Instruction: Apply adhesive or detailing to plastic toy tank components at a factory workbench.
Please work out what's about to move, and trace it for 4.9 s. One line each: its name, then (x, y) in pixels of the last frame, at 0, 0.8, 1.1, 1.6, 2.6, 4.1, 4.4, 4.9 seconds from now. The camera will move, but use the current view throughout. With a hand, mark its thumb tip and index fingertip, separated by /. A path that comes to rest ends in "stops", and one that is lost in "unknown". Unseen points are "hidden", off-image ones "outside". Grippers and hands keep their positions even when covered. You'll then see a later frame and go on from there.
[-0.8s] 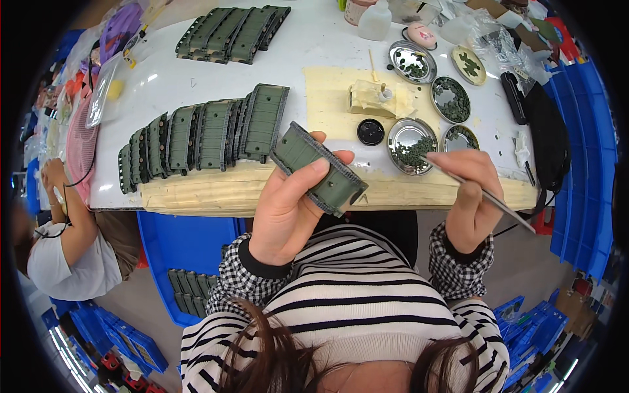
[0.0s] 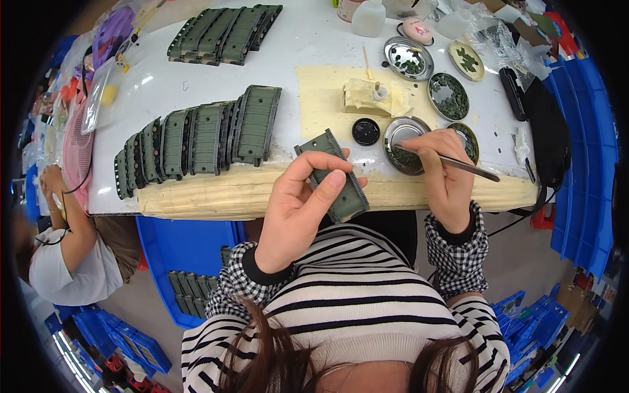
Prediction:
green toy tank hull: (332, 177) (358, 189) (359, 193) (360, 192) (313, 166) (316, 152) stops
metal tweezers: (448, 161) (432, 197) (430, 201) (429, 203) (419, 145) (409, 213) (407, 216) (407, 227)
left hand: (337, 174)/(346, 163) (343, 165)/(357, 186) (342, 165)/(355, 189) (342, 165)/(358, 187) (307, 174)/(288, 118) (304, 158)/(282, 121) unknown
right hand: (417, 150)/(411, 146) (386, 198)/(379, 179) (380, 205)/(374, 180) (378, 207)/(372, 182) (384, 134)/(379, 129) (371, 201)/(360, 181) (367, 206)/(357, 184) (361, 224)/(356, 192)

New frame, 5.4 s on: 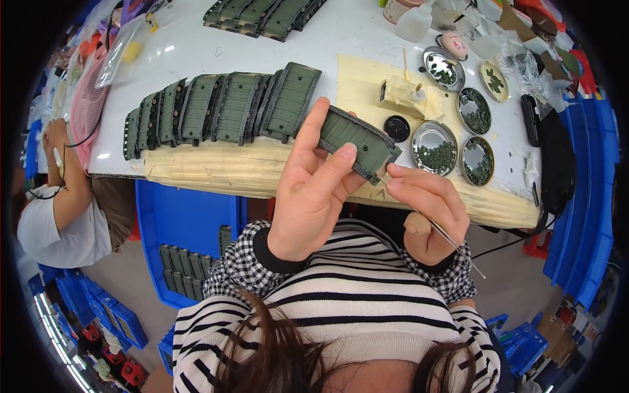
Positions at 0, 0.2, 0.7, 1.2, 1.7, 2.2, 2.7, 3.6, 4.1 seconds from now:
green toy tank hull: (358, 143) (357, 144) (358, 144) (358, 145) (359, 147) (377, 146) (374, 122) (344, 137) (322, 158)
metal tweezers: (433, 225) (433, 225) (432, 230) (431, 231) (430, 234) (474, 197) (482, 162) (518, 180) (468, 92)
right hand: (388, 223)/(391, 184) (387, 222)/(389, 185) (384, 230)/(386, 191) (385, 231)/(387, 192) (386, 237)/(387, 195) (483, 209)/(440, 154) (487, 154)/(438, 109) (509, 156)/(483, 142) (469, 106)/(470, 101)

